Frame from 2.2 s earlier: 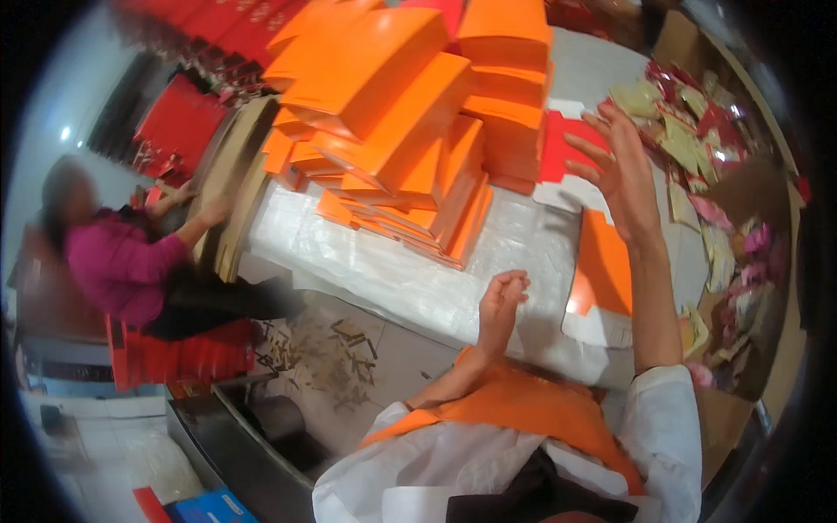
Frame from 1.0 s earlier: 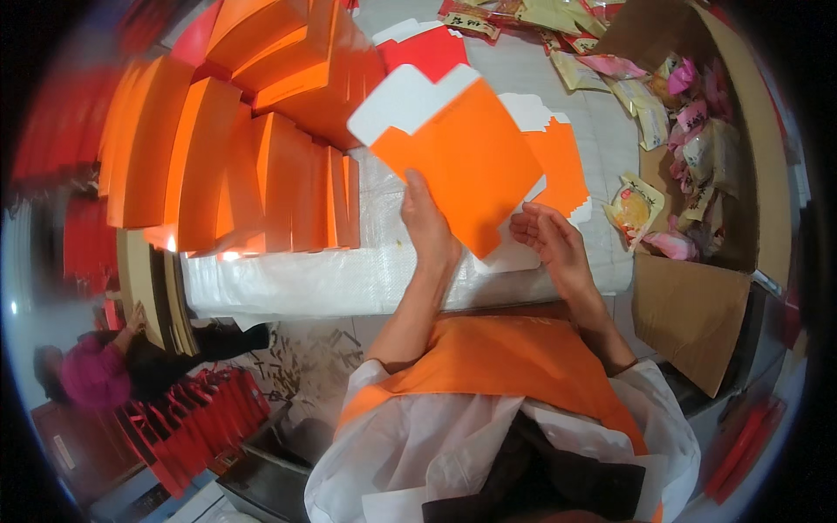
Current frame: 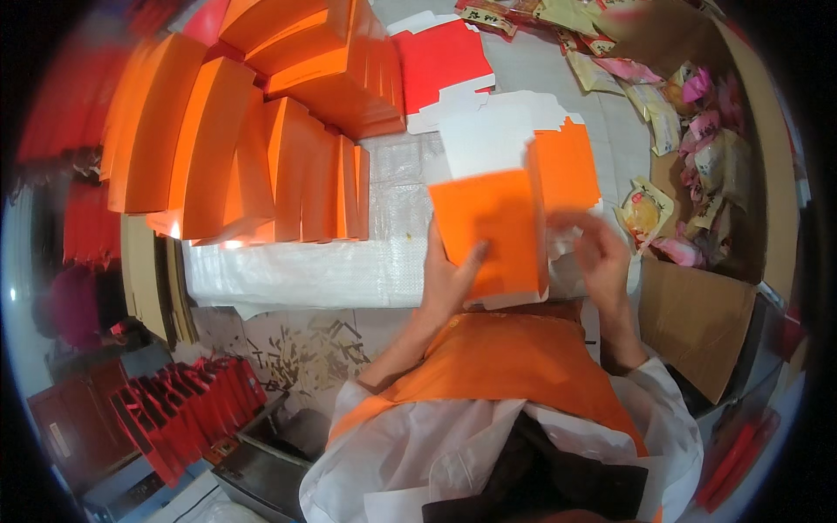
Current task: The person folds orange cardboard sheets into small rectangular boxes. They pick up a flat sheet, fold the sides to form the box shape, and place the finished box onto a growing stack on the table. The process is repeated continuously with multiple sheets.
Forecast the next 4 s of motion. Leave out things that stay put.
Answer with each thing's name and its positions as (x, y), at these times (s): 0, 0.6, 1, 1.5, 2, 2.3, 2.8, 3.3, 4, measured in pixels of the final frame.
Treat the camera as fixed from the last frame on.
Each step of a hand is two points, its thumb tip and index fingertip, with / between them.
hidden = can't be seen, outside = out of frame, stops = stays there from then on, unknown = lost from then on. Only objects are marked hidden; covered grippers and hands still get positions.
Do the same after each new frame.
orange cardboard box: (488, 233) (509, 270) (508, 271) (512, 270) (510, 271) (505, 281) (456, 218) (466, 188) (476, 185)
pink snack packet: (628, 71) (628, 71) (628, 71) (628, 71) (628, 71) (628, 71) (620, 69) (600, 106) (535, 143)
left hand: (485, 240)/(454, 203) (488, 242)/(492, 232) (493, 230)/(481, 225) (500, 226)/(493, 215) (478, 240)/(485, 233) (489, 252)/(486, 232) (401, 216)/(397, 203) (413, 204)/(400, 190) (425, 206)/(416, 193)
right hand: (566, 237)/(557, 213) (530, 224)/(524, 227) (531, 214)/(530, 207) (535, 215)/(529, 211) (526, 225)/(522, 223) (516, 241)/(508, 235) (630, 82)/(637, 61) (619, 105)/(629, 95) (540, 166)/(537, 160)

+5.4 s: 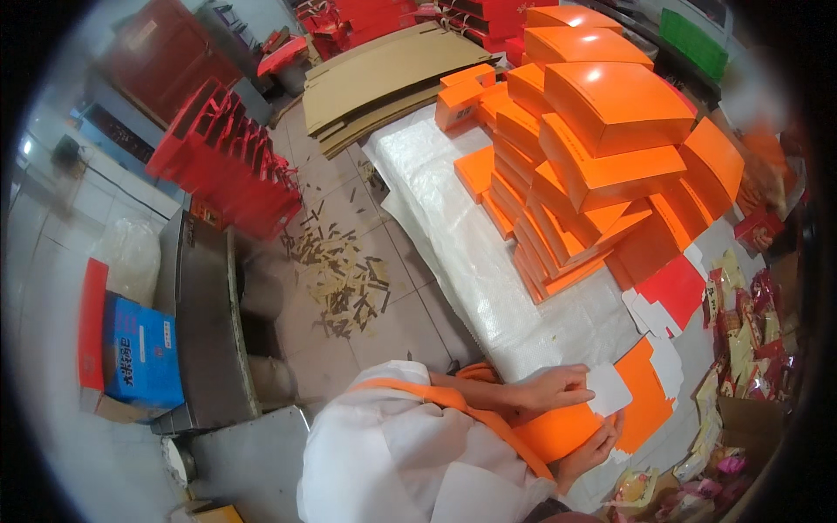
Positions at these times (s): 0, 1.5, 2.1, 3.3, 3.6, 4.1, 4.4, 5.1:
orange cardboard box: (562, 426) (587, 350) (587, 312) stops
orange cardboard box: (643, 392) (643, 392) (638, 399) (661, 392) (642, 416) (632, 376) (602, 416) (568, 431)
left hand: (587, 395)/(577, 393) (577, 341)/(592, 324) (603, 409)/(616, 376) (634, 368)/(631, 382) (623, 386)/(626, 388) (612, 374)/(612, 370) (590, 398)/(599, 371) (576, 396)/(589, 383)
right hand: (610, 427)/(601, 424) (616, 365)/(629, 352) (606, 421)/(636, 414) (619, 445)/(620, 430) (616, 442)/(616, 421) (586, 427)/(588, 409) (627, 427)/(646, 412) (597, 422)/(590, 426)

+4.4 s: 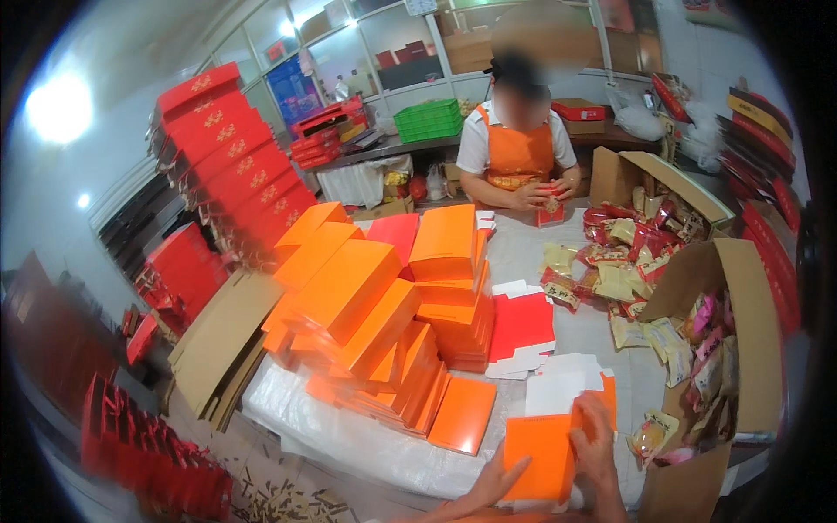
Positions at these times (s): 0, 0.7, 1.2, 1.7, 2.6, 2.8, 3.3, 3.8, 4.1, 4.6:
orange cardboard box: (539, 454) (537, 482) (533, 484) (532, 484) (531, 484) (528, 486) (541, 444) (541, 464) (540, 458) (535, 418)
yellow snack packet: (628, 332) (628, 332) (628, 332) (628, 332) (628, 332) (628, 332) (628, 332) (622, 328) (632, 326) (628, 384)
left hand: (523, 453)/(515, 432) (519, 460)/(522, 443) (518, 457)/(518, 458) (529, 452)/(527, 446) (518, 457)/(523, 453) (519, 461)/(521, 454) (507, 431)/(503, 412) (509, 448)/(506, 432) (503, 444)/(498, 428) (494, 425)/(485, 412)
right hand: (572, 436)/(576, 413) (557, 453)/(556, 460) (558, 454)/(560, 450) (554, 449)/(557, 442) (552, 451)/(547, 452) (549, 455)/(545, 454) (639, 353)/(655, 339) (627, 347)/(640, 328) (646, 339)/(648, 336) (646, 390)/(642, 378)

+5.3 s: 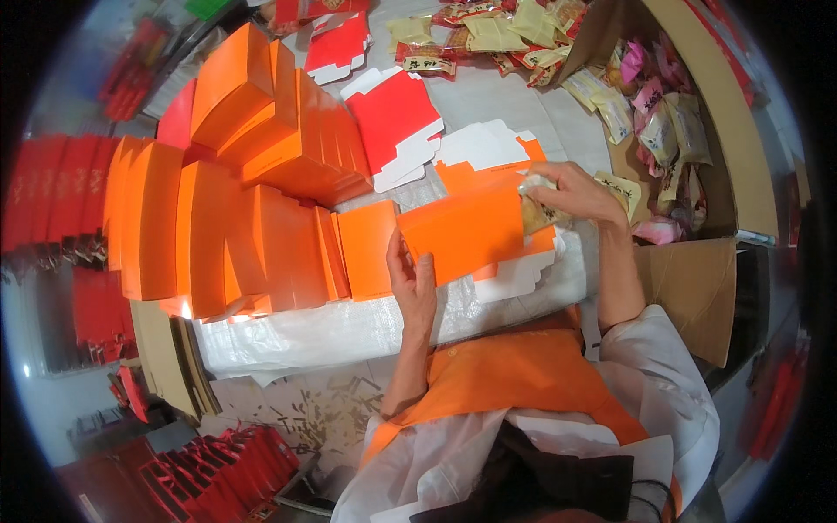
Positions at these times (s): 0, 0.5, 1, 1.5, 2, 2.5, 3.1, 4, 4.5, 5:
orange cardboard box: (463, 233) (447, 216) (495, 309) (487, 310) (488, 312) (490, 308) (471, 280) (363, 230) stops
orange cardboard box: (487, 170) (487, 170) (487, 170) (487, 170) (487, 170) (487, 170) (487, 170) (499, 207) (507, 208) (455, 204)
left hand: (417, 251)/(397, 230) (407, 253)/(394, 238) (470, 294)/(446, 257) (465, 278)/(473, 272) (480, 288)/(459, 279) (469, 279)/(472, 279) (407, 296)/(404, 289) (458, 280)/(449, 263) (510, 260)/(475, 228) (421, 213)/(426, 194)
right hand: (537, 189)/(533, 187) (532, 185)/(519, 165) (507, 263)/(495, 245) (508, 263)/(508, 265) (509, 273)/(511, 257) (509, 255)/(503, 259) (504, 238)/(498, 220) (494, 216)/(501, 177) (514, 249)/(513, 212) (539, 253)/(522, 248)

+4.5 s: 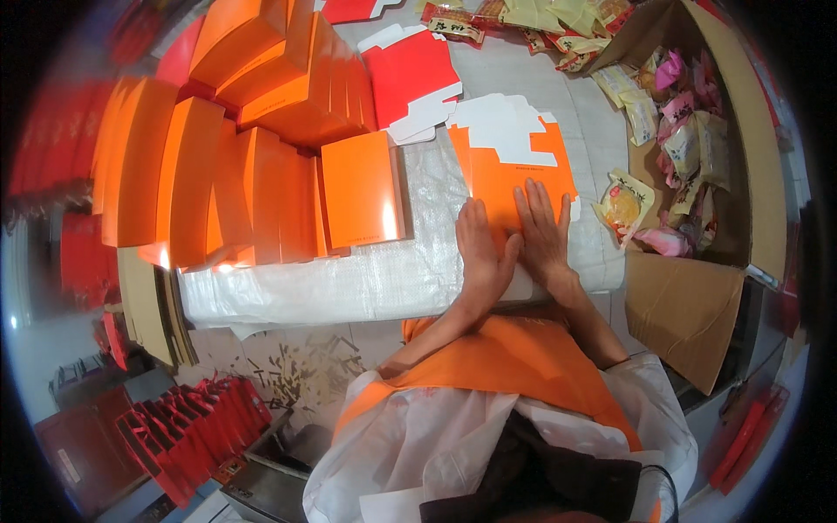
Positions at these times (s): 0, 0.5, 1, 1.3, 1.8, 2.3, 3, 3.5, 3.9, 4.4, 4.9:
orange cardboard box: (515, 187) (464, 175) (480, 209) (463, 195) (487, 266) (498, 274) (485, 267) (490, 271) (496, 274) (463, 189) (476, 202)
yellow snack packet: (624, 207) (624, 207) (624, 207) (624, 207) (624, 207) (624, 207) (624, 207) (624, 207) (624, 207) (620, 179) (575, 179)
left hand: (510, 240)/(479, 202) (427, 179)/(433, 159) (472, 211)/(464, 195) (454, 214)/(451, 204) (480, 274)/(444, 227) (478, 243)/(465, 205) (476, 242)/(460, 228) (461, 243)/(465, 237) (480, 259)/(463, 227) (421, 211)/(378, 184) (431, 216)/(400, 188)
right hand: (515, 230)/(520, 191) (544, 238)/(526, 230) (492, 250)/(488, 226) (484, 276)/(470, 270) (517, 218)/(506, 202) (528, 213)/(525, 231) (505, 224)/(504, 211) (505, 219)/(497, 216) (521, 232)/(513, 213) (611, 199)/(613, 168) (604, 177)/(574, 156)

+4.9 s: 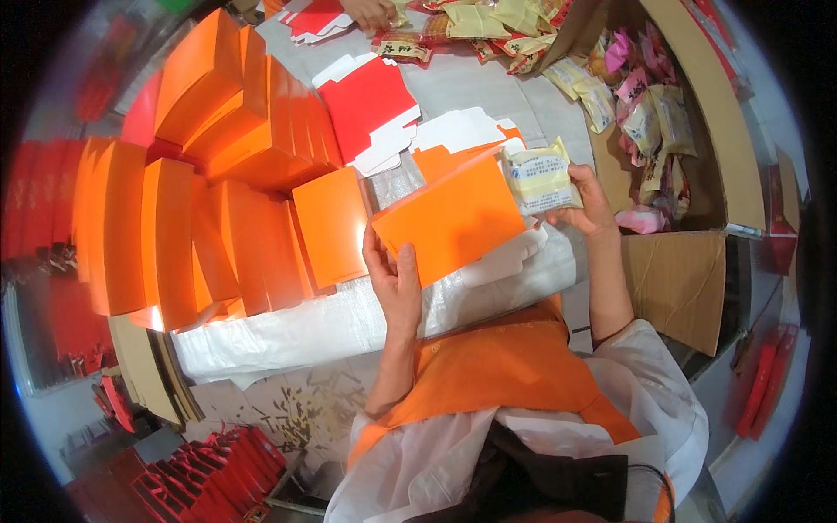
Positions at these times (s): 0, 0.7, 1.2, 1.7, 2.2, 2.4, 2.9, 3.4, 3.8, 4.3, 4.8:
orange cardboard box: (449, 220) (453, 217) (480, 299) (474, 302) (474, 299) (476, 304) (480, 286) (316, 244) stops
orange cardboard box: (451, 157) (451, 157) (451, 157) (451, 157) (451, 157) (451, 157) (451, 157) (451, 157) (474, 185) (473, 204) (478, 222)
left hand: (407, 241)/(373, 219) (409, 253)/(376, 233) (463, 289)/(440, 258) (450, 273)/(438, 267) (456, 264)/(447, 253) (449, 270)/(450, 265) (420, 283)/(423, 269) (423, 287)/(427, 277) (477, 231)/(440, 208) (463, 207)/(454, 194) (447, 215)/(465, 212)
right hand: (570, 171)/(536, 157) (536, 194)/(513, 176) (483, 258)/(473, 242) (496, 255)/(497, 251) (485, 247)/(482, 242) (486, 250)/(481, 250) (505, 249)/(498, 227) (418, 200)/(415, 174) (487, 226)/(491, 186) (495, 235)/(490, 207) (541, 211)/(507, 206)

